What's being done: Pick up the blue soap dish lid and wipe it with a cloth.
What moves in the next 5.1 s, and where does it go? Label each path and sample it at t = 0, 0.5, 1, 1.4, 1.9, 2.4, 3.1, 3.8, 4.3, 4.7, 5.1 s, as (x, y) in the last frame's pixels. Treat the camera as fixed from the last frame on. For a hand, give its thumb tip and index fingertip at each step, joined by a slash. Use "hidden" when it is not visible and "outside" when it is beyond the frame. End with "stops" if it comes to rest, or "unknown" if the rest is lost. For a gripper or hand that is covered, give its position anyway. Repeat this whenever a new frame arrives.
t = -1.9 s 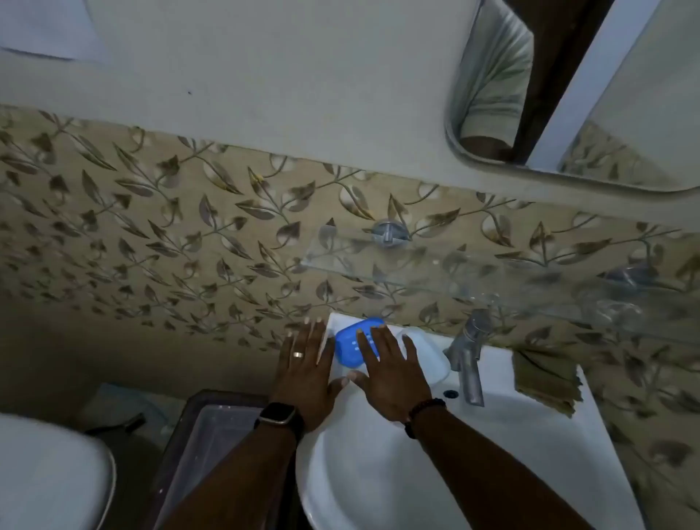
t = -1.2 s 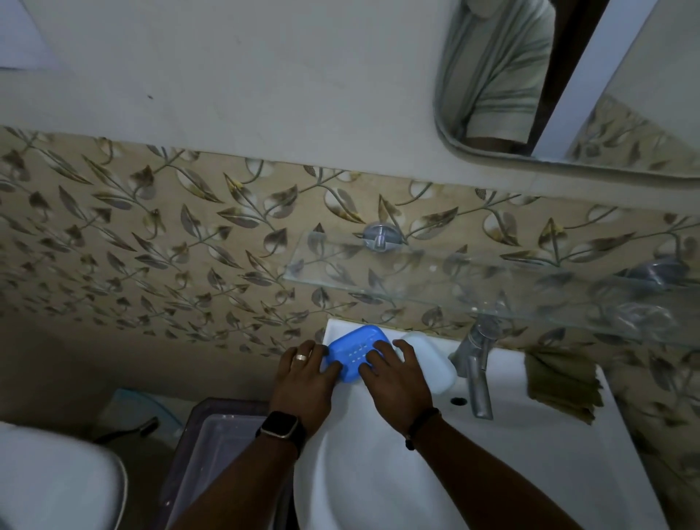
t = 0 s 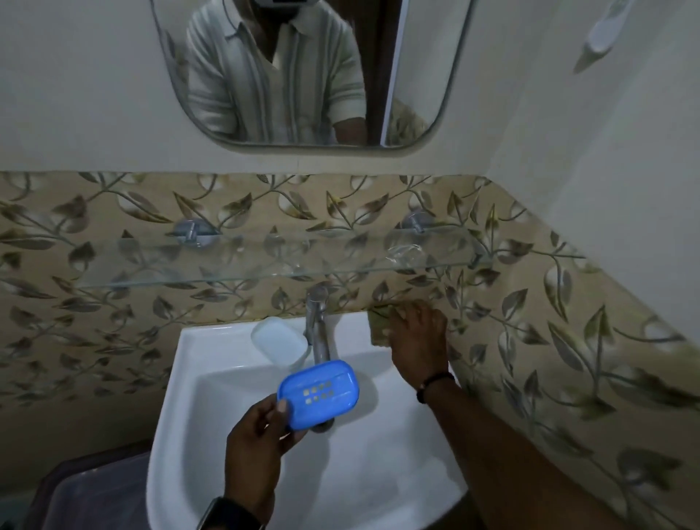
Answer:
blue perforated soap dish lid: (318, 393) (310, 406) (302, 390) (306, 395) (270, 388) (273, 407) (298, 361) (301, 380) (292, 382) (284, 386) (292, 379)
olive green cloth: (385, 323) (386, 321) (373, 347) (315, 366) (285, 380) (276, 406) (275, 445) (328, 370) (316, 388) (282, 379) (291, 407)
left hand: (283, 404)/(289, 398) (275, 422)/(278, 415) (272, 404)/(280, 393) (272, 398)/(283, 386) (239, 398)/(250, 384) (252, 406)/(266, 396) (261, 382)/(270, 371) (266, 392)/(270, 383) (267, 391)/(274, 379) (259, 387)/(268, 372) (258, 385)/(267, 374)
right hand: (407, 337)/(396, 319) (389, 338)/(383, 320) (391, 337)/(381, 334) (339, 395)/(322, 371) (316, 403)/(290, 396) (296, 411)/(283, 408) (280, 429)/(280, 425) (351, 374)/(346, 376) (332, 351)/(311, 344) (305, 393)/(283, 377) (307, 421)/(297, 413)

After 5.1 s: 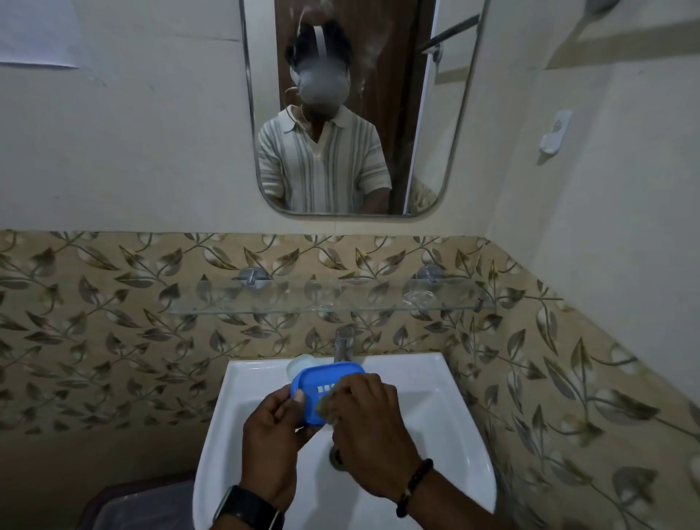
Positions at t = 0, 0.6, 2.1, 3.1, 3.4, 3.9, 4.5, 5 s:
blue perforated soap dish lid: (325, 391) (321, 411) (343, 358) (354, 380) (347, 370) (333, 377) (330, 357) (345, 365)
olive green cloth: (325, 407) (335, 421) (357, 396) (353, 387) (334, 398) (336, 379) (379, 385) (378, 400)
left hand: (299, 392)/(306, 384) (300, 397)/(299, 373) (297, 373)/(315, 374) (327, 387)/(337, 392) (319, 382)/(328, 384) (310, 379)/(322, 380) (306, 367)/(307, 359) (311, 377)/(315, 355)
right hand: (336, 420)/(329, 414) (344, 432)/(331, 415) (364, 359)/(351, 357) (360, 414)/(345, 377) (340, 404)/(324, 385) (345, 387)/(327, 365) (385, 361)/(382, 350) (365, 366)/(376, 367)

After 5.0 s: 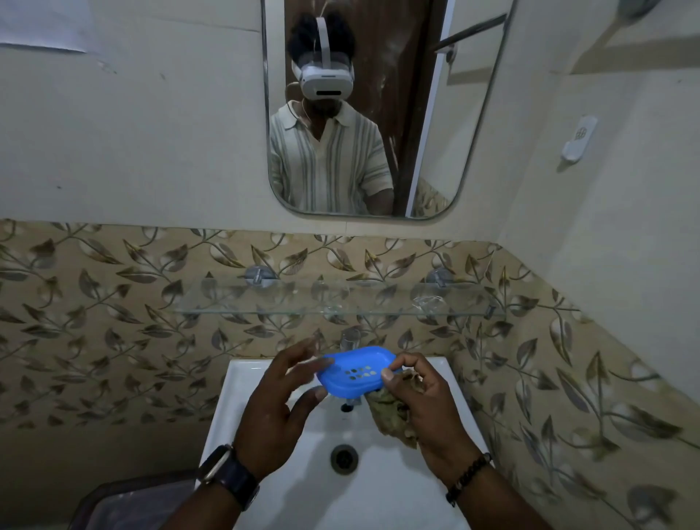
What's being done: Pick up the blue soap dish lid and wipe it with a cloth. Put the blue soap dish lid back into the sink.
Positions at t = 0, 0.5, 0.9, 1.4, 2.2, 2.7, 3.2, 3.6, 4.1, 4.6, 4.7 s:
blue perforated soap dish lid: (357, 372) (331, 377) (297, 382) (325, 387) (330, 385) (303, 391) (249, 384) (248, 365) (260, 373) stops
olive green cloth: (392, 410) (360, 423) (350, 436) (414, 400) (412, 366) stops
left hand: (322, 383)/(326, 361) (297, 383)/(306, 381) (262, 390)/(272, 385) (290, 388)/(300, 382) (302, 386)/(305, 377) (272, 398)/(279, 386) (221, 392)/(227, 386) (214, 400)/(221, 401) (207, 416)/(216, 415) (218, 413)/(227, 414) (220, 408)/(231, 409)
right hand: (378, 373)/(388, 375) (345, 396)/(355, 378) (348, 404)/(345, 413) (414, 390)/(411, 386) (398, 387)/(412, 367) (352, 348)/(353, 321) (255, 396)/(261, 395) (267, 382)/(260, 383) (277, 398)/(266, 392) (292, 384)/(285, 370) (293, 387)/(294, 374)

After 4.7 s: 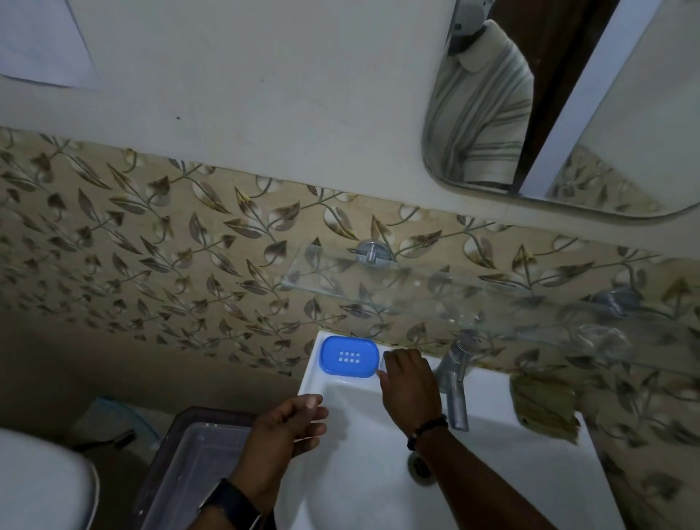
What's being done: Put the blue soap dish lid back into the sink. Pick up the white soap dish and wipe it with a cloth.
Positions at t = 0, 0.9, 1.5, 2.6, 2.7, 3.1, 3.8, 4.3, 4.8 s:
white soap dish: (415, 375) (388, 399) (429, 412) (449, 413) (450, 411) (458, 408) (448, 421) (411, 437) (389, 440)
olive green cloth: (545, 404) (545, 404) (545, 404) (545, 404) (545, 404) (541, 396) (537, 393) (432, 428) (415, 438)
left hand: (316, 406)/(325, 403) (349, 419)/(353, 423) (428, 403)/(413, 388) (399, 393)/(409, 389) (399, 395)/(409, 386) (403, 395)/(409, 384) (398, 411)/(410, 409) (379, 418)/(399, 417) (359, 418)/(381, 423)
right hand: (386, 384)/(388, 370) (391, 420)/(398, 427) (429, 435)/(431, 451) (532, 410)/(553, 370) (529, 405)/(553, 368) (527, 416)/(529, 388) (532, 405)/(533, 384) (415, 449)/(428, 418) (403, 483)/(405, 444)

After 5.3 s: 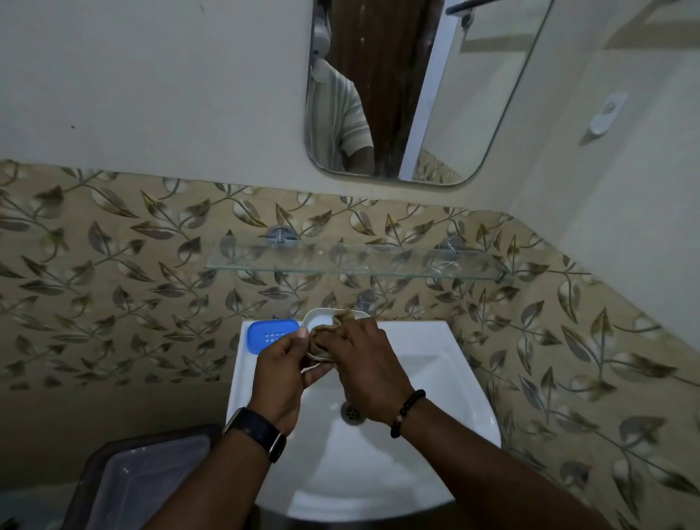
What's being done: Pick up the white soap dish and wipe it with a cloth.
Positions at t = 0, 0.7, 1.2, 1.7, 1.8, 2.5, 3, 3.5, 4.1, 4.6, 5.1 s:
white soap dish: (326, 328) (374, 345) (390, 322) (408, 310) (413, 294) (412, 283) (422, 306) (397, 286) (414, 320) (394, 334) (392, 340)
olive green cloth: (328, 337) (401, 335) (442, 321) (465, 302) (462, 310) (478, 303) (479, 286) (457, 280) (482, 313) (460, 337) (423, 346)
left hand: (304, 329)/(322, 333) (369, 336)/(360, 341) (376, 311)/(375, 327) (377, 305)/(389, 314) (383, 304)/(400, 307) (392, 316)/(409, 306) (383, 280)/(403, 283) (399, 302)/(406, 297) (399, 316)/(402, 316) (374, 320)/(384, 325) (379, 321)/(394, 326)
right hand: (345, 363)/(316, 338) (382, 361)/(381, 336) (423, 305)/(409, 291) (450, 289)/(436, 276) (447, 297)/(432, 283) (443, 280)/(434, 269) (441, 271)/(429, 268) (417, 312)/(421, 278) (445, 313)/(431, 303) (428, 339)/(422, 340) (407, 354)/(399, 360)

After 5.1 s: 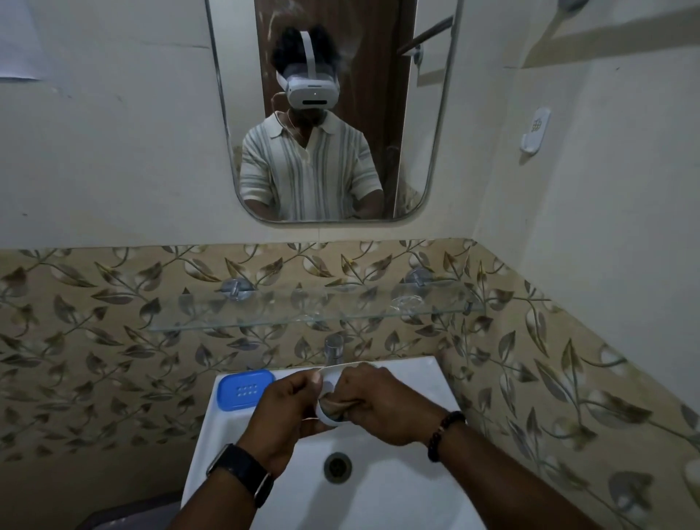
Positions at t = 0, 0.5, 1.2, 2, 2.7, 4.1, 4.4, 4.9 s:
white soap dish: (332, 393) (321, 377) (305, 389) (324, 397) (329, 382) (285, 415) (223, 443) (148, 485)
olive green cloth: (336, 407) (332, 365) (324, 389) (403, 388) (418, 370) (413, 378) stops
left hand: (318, 373)/(336, 377) (303, 357)/(321, 361) (284, 369)/(299, 371) (294, 382)/(307, 380) (298, 372)/(308, 365) (249, 407)/(262, 402) (181, 442)/(199, 435) (95, 486)/(119, 470)
right hand: (347, 408)/(336, 417) (346, 374)/(336, 369) (315, 382)/(314, 364) (414, 387)/(405, 378) (423, 371)/(434, 356) (328, 362)/(324, 328) (250, 384)/(248, 343) (252, 426)/(243, 391)

